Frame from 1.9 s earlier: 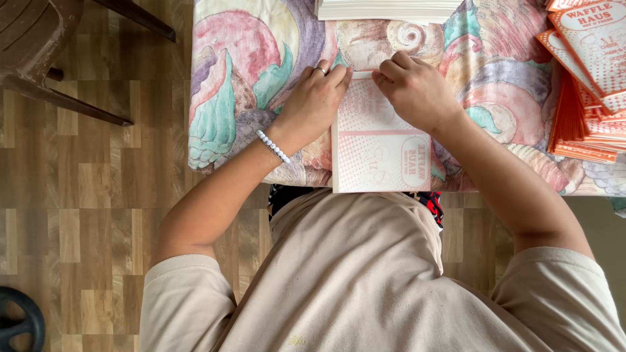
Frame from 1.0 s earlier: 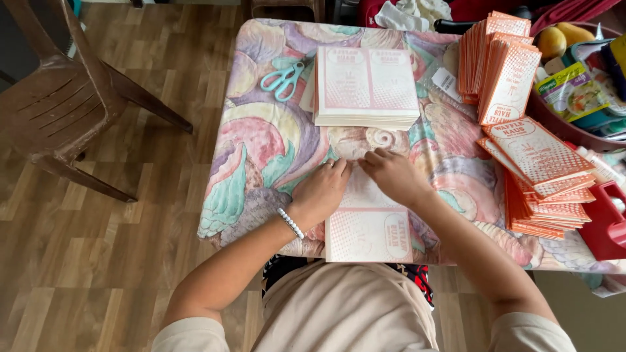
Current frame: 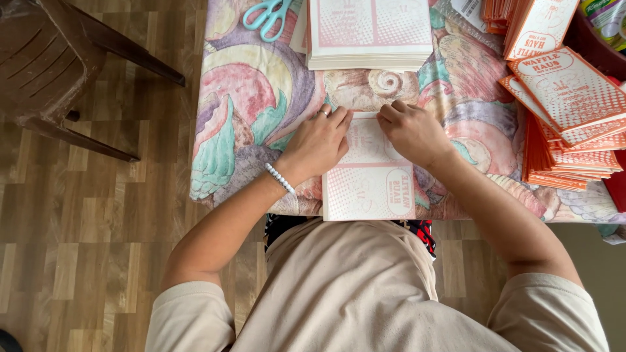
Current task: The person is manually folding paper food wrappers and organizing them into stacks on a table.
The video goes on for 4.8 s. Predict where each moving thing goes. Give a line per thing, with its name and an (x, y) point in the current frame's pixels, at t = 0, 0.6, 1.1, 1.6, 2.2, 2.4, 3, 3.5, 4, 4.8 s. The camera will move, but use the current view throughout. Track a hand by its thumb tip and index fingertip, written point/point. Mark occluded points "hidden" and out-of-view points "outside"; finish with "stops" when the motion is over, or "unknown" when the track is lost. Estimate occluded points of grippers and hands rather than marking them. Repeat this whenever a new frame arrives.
white printed paper wrapper: (368, 165) (367, 167) (367, 165) (367, 164) (369, 165) (367, 165) (369, 162) (393, 142) (400, 152) (388, 209)
left hand: (343, 139)/(350, 115) (353, 141)/(365, 113) (352, 138)/(362, 116) (352, 138)/(361, 116) (359, 133)/(363, 113) (361, 135)/(356, 108) (360, 133)/(352, 118) (334, 152)/(342, 138) (342, 152)/(344, 147) (377, 152)/(391, 152)
right hand: (385, 120)/(390, 127) (398, 117)/(406, 127) (389, 118)/(386, 118) (393, 119)/(376, 113) (437, 119)/(410, 116) (435, 117)/(425, 98) (392, 148)/(436, 97) (420, 140)/(448, 109) (428, 149)/(460, 112) (382, 178)/(373, 104)

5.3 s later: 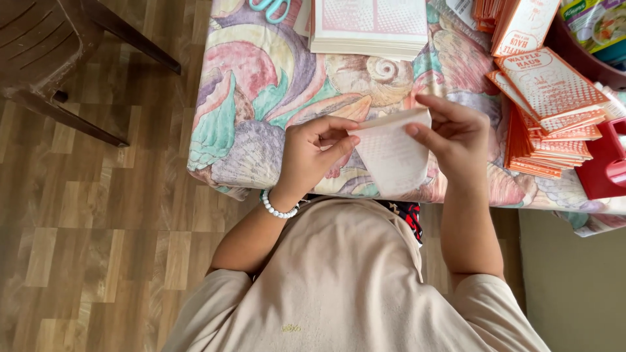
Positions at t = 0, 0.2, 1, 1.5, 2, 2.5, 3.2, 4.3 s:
white printed paper wrapper: (393, 151) (396, 152) (363, 165) (386, 129) (376, 119) (376, 123) stops
left hand: (356, 140)/(356, 126) (362, 138)/(368, 132) (359, 126)/(341, 74) (351, 103)/(355, 100) (331, 124)/(333, 115) (332, 127)/(339, 120) (337, 141)/(349, 114) (342, 144)/(349, 112)
right hand: (407, 130)/(421, 98) (412, 143)/(422, 120) (408, 148)/(417, 146) (399, 75)/(409, 47) (350, 135)/(351, 130) (360, 146)/(357, 144) (378, 149)/(375, 153) (365, 145)/(362, 116)

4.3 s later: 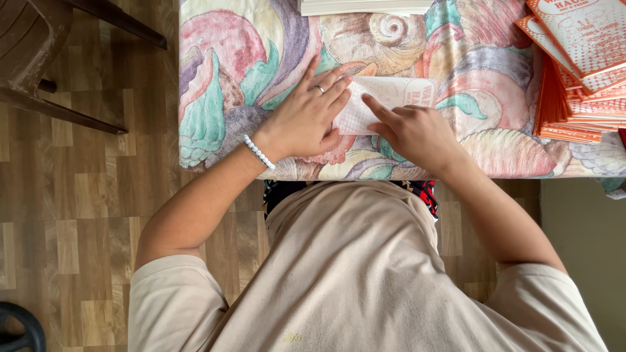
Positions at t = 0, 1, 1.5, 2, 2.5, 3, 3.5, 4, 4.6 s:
white printed paper wrapper: (383, 106) (381, 106) (380, 106) (382, 106) (382, 102) (495, 71) (579, 36) stops
left hand: (345, 131)/(351, 91) (342, 131)/(349, 90) (338, 133)/(350, 86) (342, 134)/(350, 87) (371, 105)/(364, 87) (367, 117)/(368, 90) (343, 132)/(347, 112) (342, 130)/(347, 116) (369, 22)/(371, 4)
right hand: (371, 128)/(365, 96) (405, 123)/(403, 110) (385, 128)/(382, 96) (436, 91)/(439, 78) (400, 141)/(418, 115) (540, 94)/(553, 80) (622, 90)/(603, 58) (388, 11)/outside outside

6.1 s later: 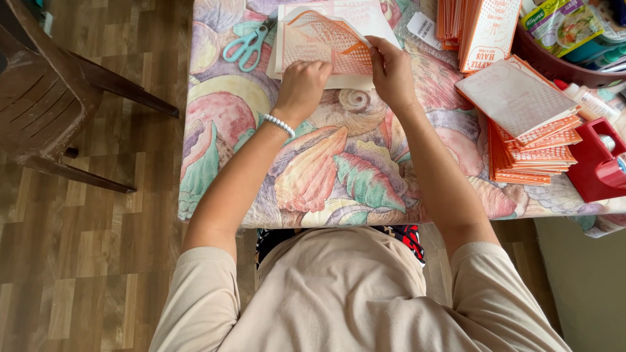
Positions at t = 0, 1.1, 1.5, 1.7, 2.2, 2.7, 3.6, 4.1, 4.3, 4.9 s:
bunch of printed wrapper sheets: (331, 39) (346, 96) (334, 139) (340, 128) (342, 142) (345, 145) (334, 147) (338, 147) (340, 146) (344, 150)
left hand: (330, 72)/(326, 79) (322, 102)/(316, 96) (296, 132)/(292, 129) (298, 123)/(294, 118) (291, 134)/(292, 126) (293, 140)/(297, 137) (293, 140)/(300, 140) (294, 140)/(301, 139) (293, 140)/(301, 141) (331, 139)/(315, 97)
right hand: (374, 47)/(362, 40) (337, 178)/(333, 152) (360, 141)/(383, 115) (375, 133)/(390, 128) (373, 136)/(389, 122) (378, 140)/(395, 126) (368, 144)/(393, 123) (372, 142)/(395, 118) (376, 137)/(395, 118) (371, 139)/(379, 134)

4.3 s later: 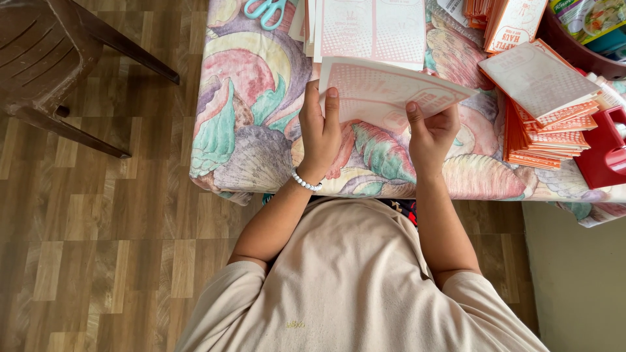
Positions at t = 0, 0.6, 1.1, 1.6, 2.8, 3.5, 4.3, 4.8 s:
bunch of printed wrapper sheets: (385, 94) (384, 102) (373, 102) (376, 97) (371, 90) stops
left hand: (330, 90)/(336, 93) (379, 83)/(367, 38) (318, 94)/(323, 88) (317, 94)/(325, 97) (309, 89)/(316, 97) (311, 87)/(319, 96) stops
right hand: (410, 98)/(432, 79) (405, 99)/(413, 95) (409, 107)/(420, 106) (407, 107)/(423, 102) (409, 83)/(447, 40) (425, 90)/(480, 43) (421, 83)/(461, 44) (427, 91)/(487, 43)

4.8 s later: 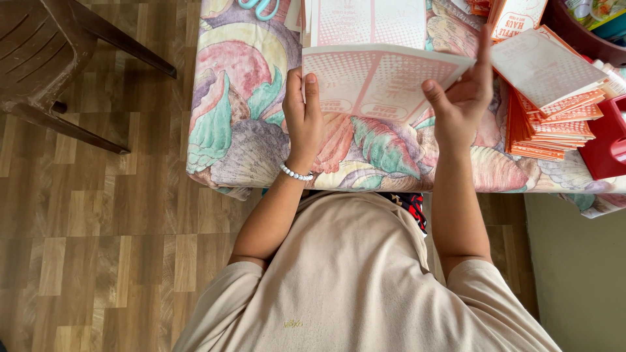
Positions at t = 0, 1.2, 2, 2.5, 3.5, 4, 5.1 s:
bunch of printed wrapper sheets: (371, 83) (376, 83) (371, 131) (365, 131) (365, 129) (369, 126) (372, 87)
left hand: (309, 77)/(316, 85) (322, 66)/(328, 61) (314, 100)/(302, 120) (320, 86)/(326, 84) (317, 85)/(324, 82) (333, 85)/(304, 40) (320, 82)/(322, 69)
right hand: (426, 81)/(489, 30) (445, 78)/(517, 8) (435, 84)/(432, 74) (403, 88)/(400, 76) (392, 82)/(391, 78) (405, 77)/(400, 77) (430, 94)/(475, 54)

